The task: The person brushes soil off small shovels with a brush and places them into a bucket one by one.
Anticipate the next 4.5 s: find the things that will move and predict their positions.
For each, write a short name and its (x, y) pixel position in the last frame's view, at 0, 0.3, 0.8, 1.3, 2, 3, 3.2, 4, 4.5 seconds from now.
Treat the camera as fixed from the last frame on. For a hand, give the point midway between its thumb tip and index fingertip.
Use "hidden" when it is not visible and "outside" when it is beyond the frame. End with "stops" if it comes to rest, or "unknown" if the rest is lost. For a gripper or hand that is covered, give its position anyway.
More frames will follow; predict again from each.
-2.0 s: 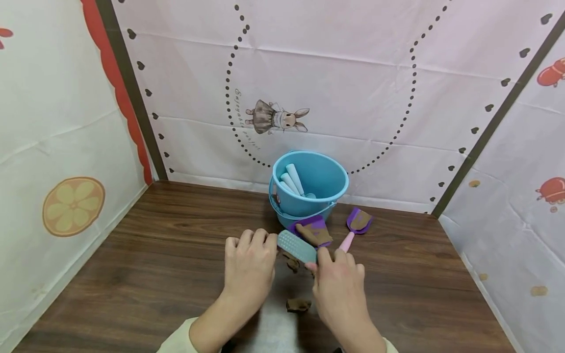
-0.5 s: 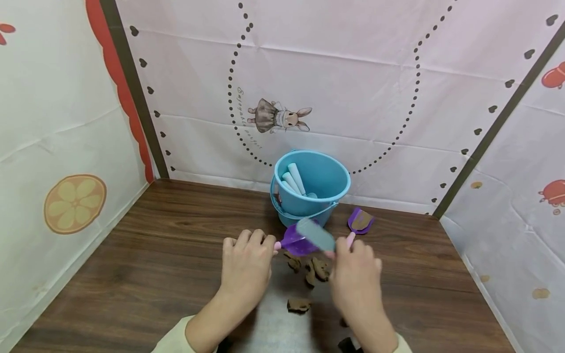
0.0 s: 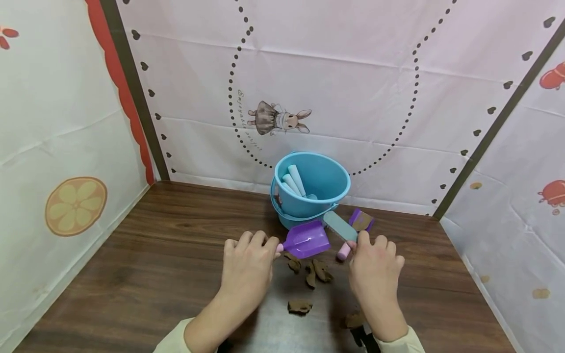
teal scrub brush: (344, 230) (309, 248) (342, 231) (324, 238) (350, 228) (352, 225) (344, 228) (340, 227) (306, 247)
purple shovel with pink handle: (290, 245) (288, 244) (292, 244) (290, 239) (289, 240) (298, 248) (297, 248) (303, 256) (303, 251)
left hand: (266, 246) (267, 247) (269, 246) (267, 242) (268, 243) (283, 252) stops
right hand: (341, 244) (312, 257) (336, 245) (324, 249) (348, 241) (348, 243) (339, 244) (334, 242) (309, 261)

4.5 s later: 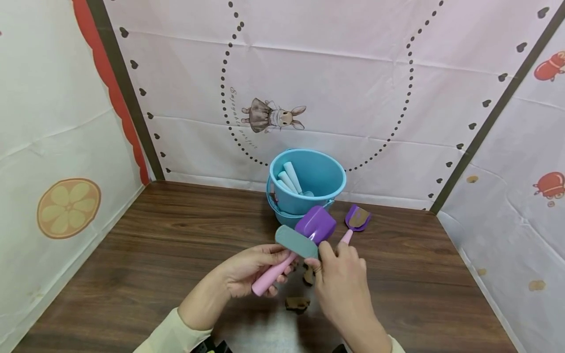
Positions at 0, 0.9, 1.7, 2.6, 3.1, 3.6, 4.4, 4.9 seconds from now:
teal scrub brush: (302, 245) (303, 245) (304, 243) (327, 230) (352, 219) (351, 219) (356, 218) (358, 216)
purple shovel with pink handle: (298, 249) (297, 249) (297, 248) (294, 250) (295, 250) (293, 250) (290, 202) (297, 178)
left hand: (282, 253) (280, 254) (279, 254) (277, 256) (277, 256) (277, 256) (271, 207) (276, 174)
right hand: (305, 259) (305, 258) (306, 257) (324, 245) (348, 236) (348, 234) (351, 234) (353, 232)

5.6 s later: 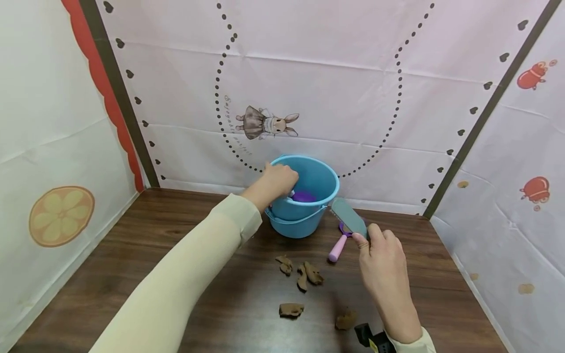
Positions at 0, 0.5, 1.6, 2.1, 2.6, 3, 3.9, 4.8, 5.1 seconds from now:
teal scrub brush: (352, 221) (351, 220) (344, 225) (345, 224) (345, 224) (347, 224) (366, 220) (374, 218) (374, 219)
left hand: (282, 189) (291, 189) (259, 226) (261, 231) (262, 232) (289, 242) (331, 247) (327, 237) (331, 237)
right hand: (348, 236) (347, 237) (342, 241) (341, 241) (342, 241) (343, 241) (361, 234) (369, 233) (368, 234)

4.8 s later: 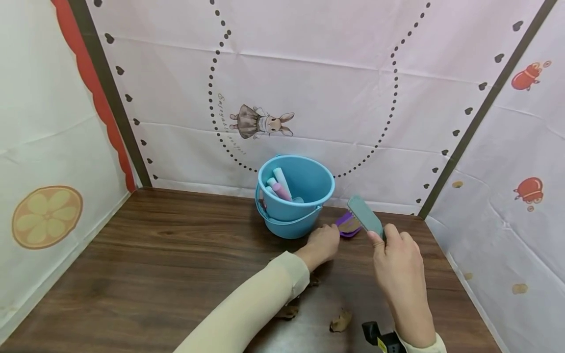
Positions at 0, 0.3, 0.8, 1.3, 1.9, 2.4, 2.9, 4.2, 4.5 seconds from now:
teal scrub brush: (369, 219) (369, 219) (365, 222) (360, 222) (331, 233) (291, 255) (311, 243) (290, 254) (325, 235)
purple shovel with pink handle: (340, 231) (344, 235) (321, 256) (279, 255) (274, 246) (285, 235) (275, 247) (276, 241) (266, 249)
left hand: (322, 237) (326, 237) (298, 257) (257, 255) (251, 251) (253, 251) (253, 251) (245, 257) (241, 255)
right hand: (364, 234) (363, 235) (360, 236) (355, 240) (328, 250) (294, 269) (310, 255) (294, 261) (319, 246)

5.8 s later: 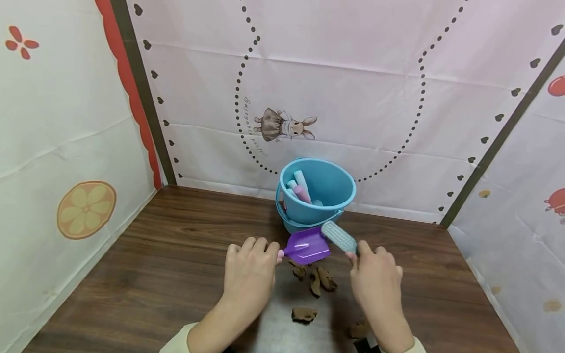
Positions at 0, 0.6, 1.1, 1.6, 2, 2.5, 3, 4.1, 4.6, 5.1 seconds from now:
teal scrub brush: (343, 241) (332, 242) (315, 249) (349, 235) (348, 236) (350, 235) (348, 236) (353, 232) (339, 238) (311, 255)
purple shovel with pink handle: (290, 251) (290, 250) (292, 250) (291, 249) (291, 250) (292, 247) (301, 252) (306, 259) stops
left hand: (267, 254) (268, 253) (271, 254) (270, 253) (270, 251) (273, 253) (286, 257) stops
right hand: (338, 253) (329, 258) (319, 263) (348, 253) (346, 254) (348, 253) (346, 255) (346, 251) (335, 255) (316, 267)

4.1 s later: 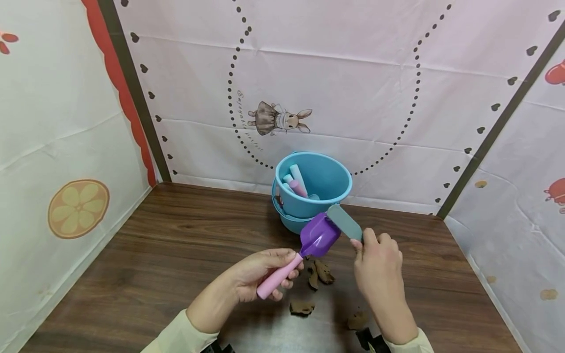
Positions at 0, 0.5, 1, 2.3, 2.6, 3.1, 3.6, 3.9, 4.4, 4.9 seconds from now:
teal scrub brush: (349, 227) (334, 232) (307, 250) (307, 250) (350, 227) (359, 224) stops
purple shovel with pink handle: (302, 254) (300, 253) (300, 253) (299, 252) (299, 253) (299, 253) (300, 252) (304, 253) (291, 231) (295, 205)
left hand: (286, 256) (285, 256) (284, 256) (283, 256) (282, 258) (282, 258) (284, 258) (286, 258) (271, 234) (275, 206)
right hand: (342, 245) (331, 249) (312, 262) (311, 265) (345, 245) (357, 243) stops

